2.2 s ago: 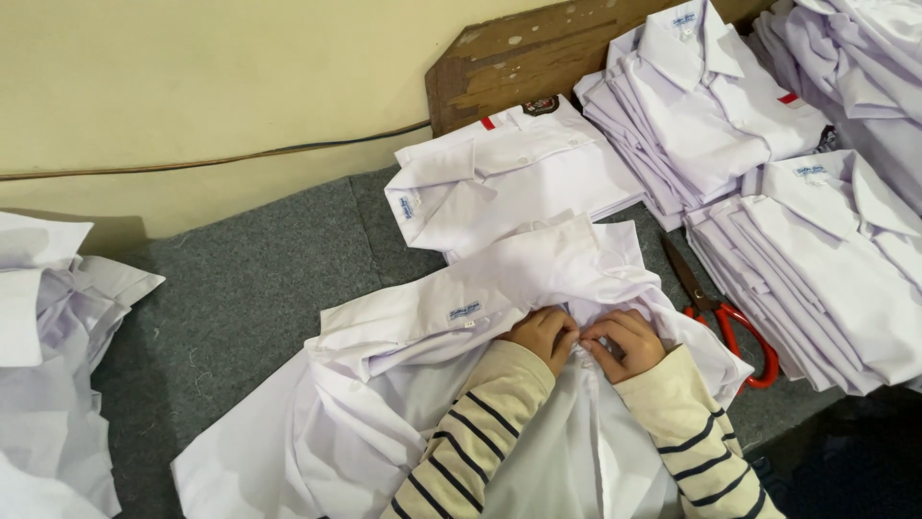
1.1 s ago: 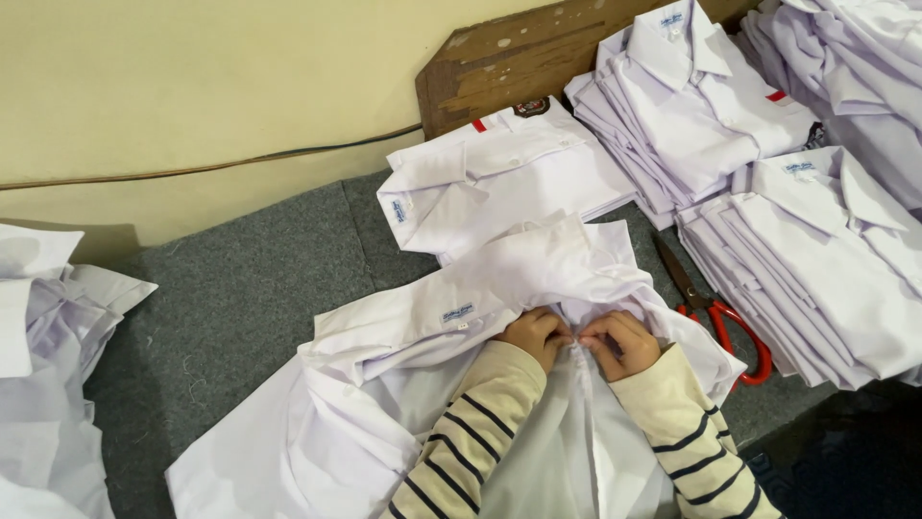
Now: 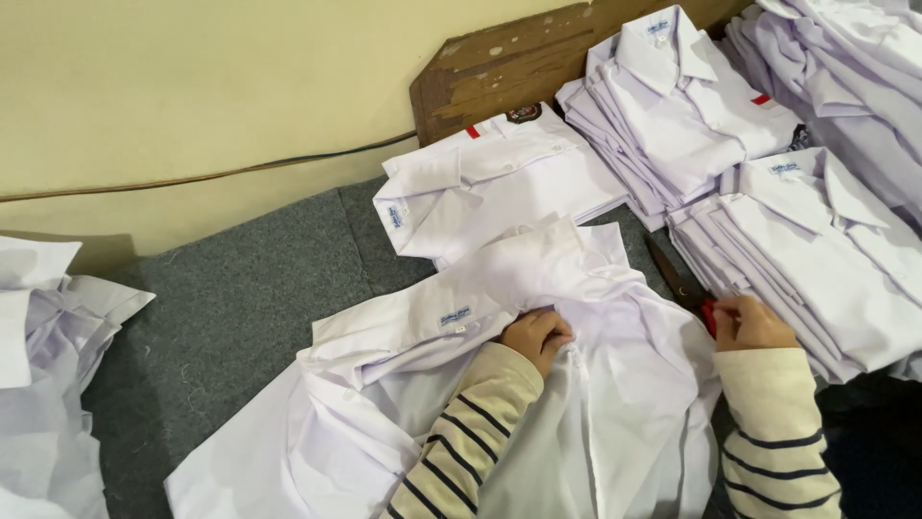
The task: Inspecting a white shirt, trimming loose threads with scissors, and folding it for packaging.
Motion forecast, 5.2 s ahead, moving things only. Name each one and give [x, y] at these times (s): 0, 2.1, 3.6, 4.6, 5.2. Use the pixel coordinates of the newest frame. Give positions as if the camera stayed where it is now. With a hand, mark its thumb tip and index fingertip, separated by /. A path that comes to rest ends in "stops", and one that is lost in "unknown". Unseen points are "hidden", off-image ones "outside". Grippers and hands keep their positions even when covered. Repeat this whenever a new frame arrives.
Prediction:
red-handled scissors: [699, 303] [655, 431] [625, 423] [619, 422] [633, 425]
right hand: [726, 315]/[726, 307] [670, 425]/[636, 476] [639, 406]/[617, 470] [637, 410]/[612, 468] [660, 411]/[619, 460]

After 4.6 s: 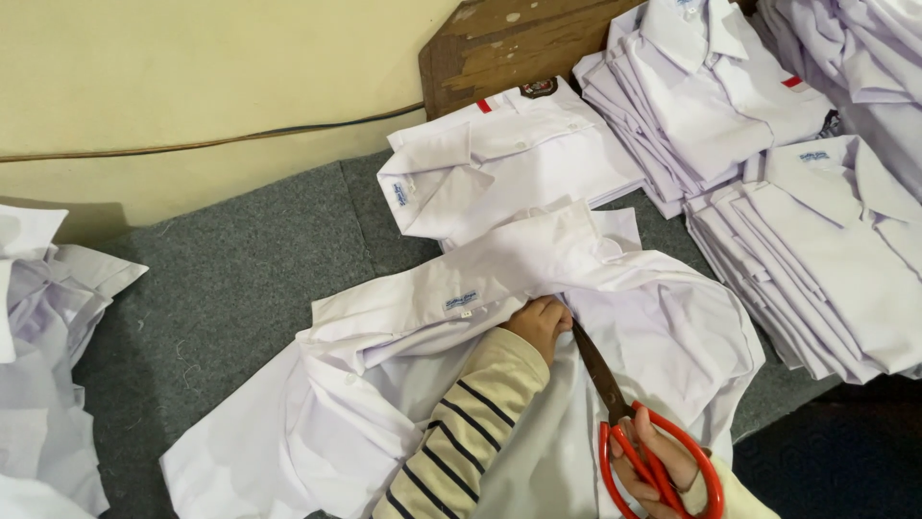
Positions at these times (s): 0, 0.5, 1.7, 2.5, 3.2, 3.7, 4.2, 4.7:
white short-sleeved uniform shirt: [483, 379] [484, 381] [514, 381] [492, 386] stops
red-handled scissors: [625, 418] [640, 421] [641, 400] [671, 402] [661, 401] [655, 426] [646, 426] [635, 414]
left hand: [556, 322]/[561, 329] [574, 320]/[573, 328] [156, 287]/[159, 267] [589, 344]/[572, 320] [577, 327]/[570, 327] stops
right hand: [644, 407]/[616, 463] [668, 408]/[623, 455] [680, 383]/[621, 443] [715, 396]/[651, 445] [710, 393]/[652, 456] [677, 409]/[665, 475] [683, 410]/[644, 463] [671, 397]/[619, 457]

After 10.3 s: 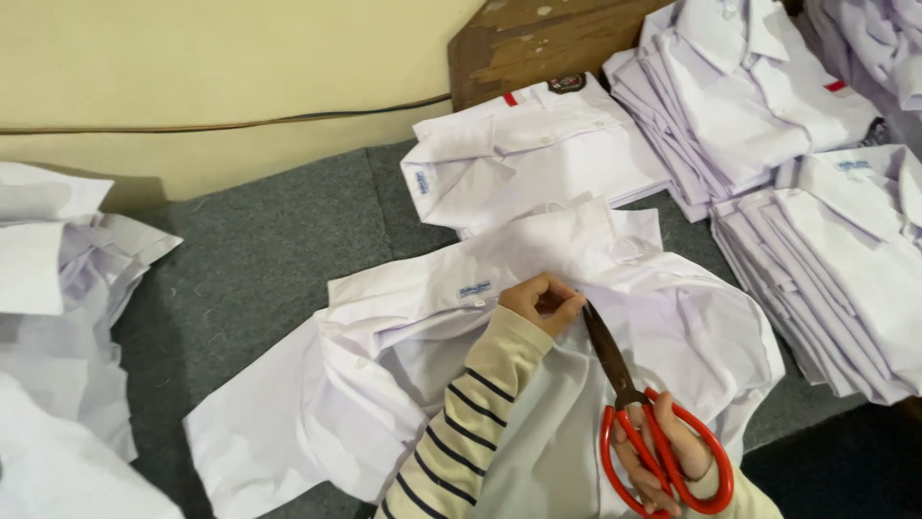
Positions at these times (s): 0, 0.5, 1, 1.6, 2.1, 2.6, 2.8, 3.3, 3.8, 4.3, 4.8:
white short-sleeved uniform shirt: [501, 371] [501, 371] [501, 371] [501, 371] [511, 389] [519, 392] [485, 405] [448, 402] [447, 388] [438, 373] [444, 368]
red-handled scissors: [634, 404] [662, 407] [653, 385] [668, 405] [818, 366] [774, 364] [748, 345] [700, 308] stops
left hand: [581, 300]/[574, 303] [291, 261]/[280, 273] [181, 288]/[181, 292] [458, 314]/[450, 300] [613, 375]/[619, 323] [566, 287]/[572, 292] [487, 296]/[484, 313] [459, 311]/[466, 296] [423, 324]/[407, 284] [354, 290]/[345, 275] [483, 351]/[477, 338]
right hand: [668, 392]/[612, 444] [638, 425]/[646, 446] [697, 382]/[664, 386] [700, 403]/[676, 461] [783, 374]/[823, 396] [765, 376]/[789, 375] [750, 371]/[770, 357] [698, 331]/[731, 318] [485, 369]/[496, 301] [563, 300]/[584, 245] [494, 320]/[487, 308]

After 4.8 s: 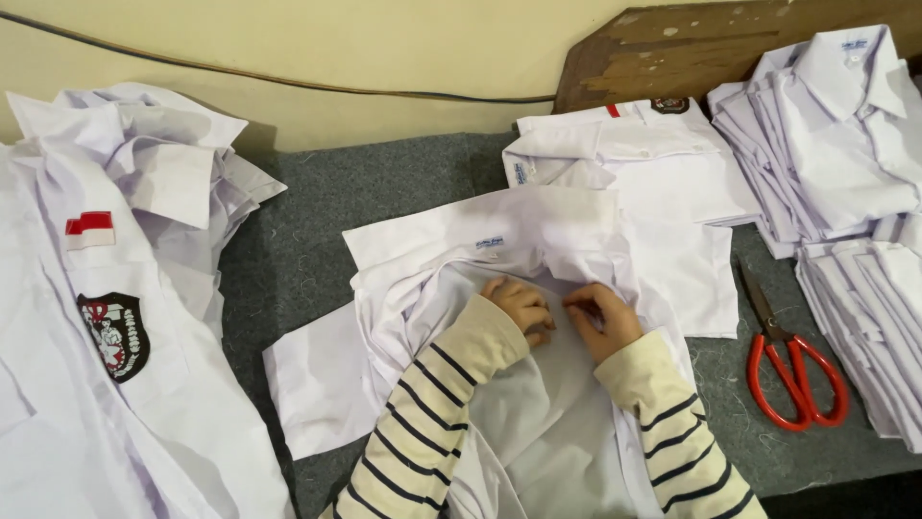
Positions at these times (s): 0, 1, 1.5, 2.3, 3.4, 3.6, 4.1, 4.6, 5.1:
white short-sleeved uniform shirt: [516, 346] [528, 346] [519, 336] [520, 344] [521, 360] [510, 366] [509, 368] stops
left hand: [549, 339]/[545, 326] [546, 303]/[530, 300] [278, 217]/[275, 222] [331, 257]/[325, 263] [387, 271]/[380, 249] [387, 273]/[377, 252] [385, 274]/[374, 251] [389, 279]/[376, 255] [396, 278]/[378, 255]
right hand: [570, 310]/[566, 298] [581, 298]/[579, 288] stops

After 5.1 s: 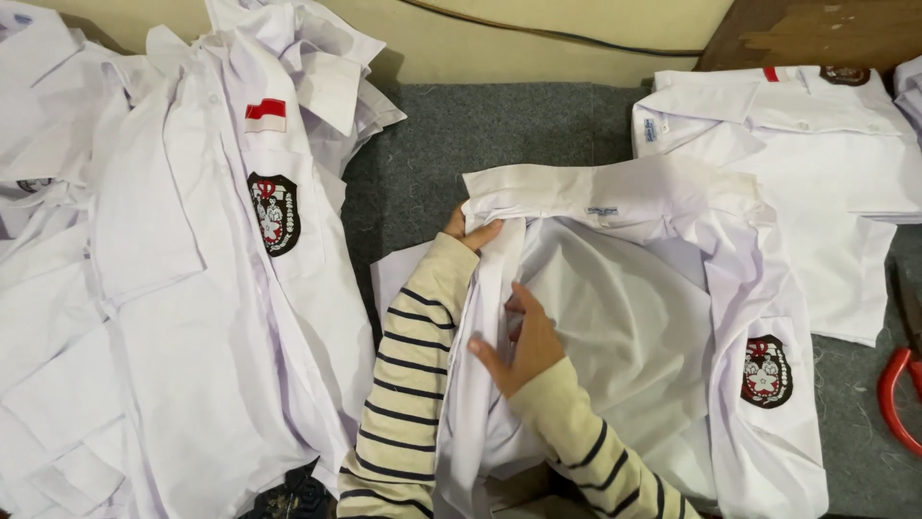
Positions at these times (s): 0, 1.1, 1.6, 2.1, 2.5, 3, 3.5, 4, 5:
white short-sleeved uniform shirt: [612, 329] [635, 305] [639, 298] [636, 303] [635, 299] [634, 300] [636, 298] [636, 298] [633, 311]
red-handled scissors: [906, 363] [906, 363] [906, 363] [906, 363] [906, 363] [906, 363] [906, 363] [906, 363] outside
left hand: [497, 222]/[479, 199] [542, 282]/[554, 241] [547, 296]/[559, 238] [544, 299]/[548, 250] [545, 286]/[560, 231] [552, 281]/[557, 240] [552, 267]/[549, 257] [546, 266]/[546, 260] [540, 259]/[537, 259]
right hand: [477, 346]/[515, 293] [595, 223]/[608, 221] [557, 262]/[556, 259] [536, 278]/[553, 261] [541, 267]/[553, 270] [553, 260]/[560, 258] [552, 259]/[557, 257] [551, 257]/[558, 256] outside

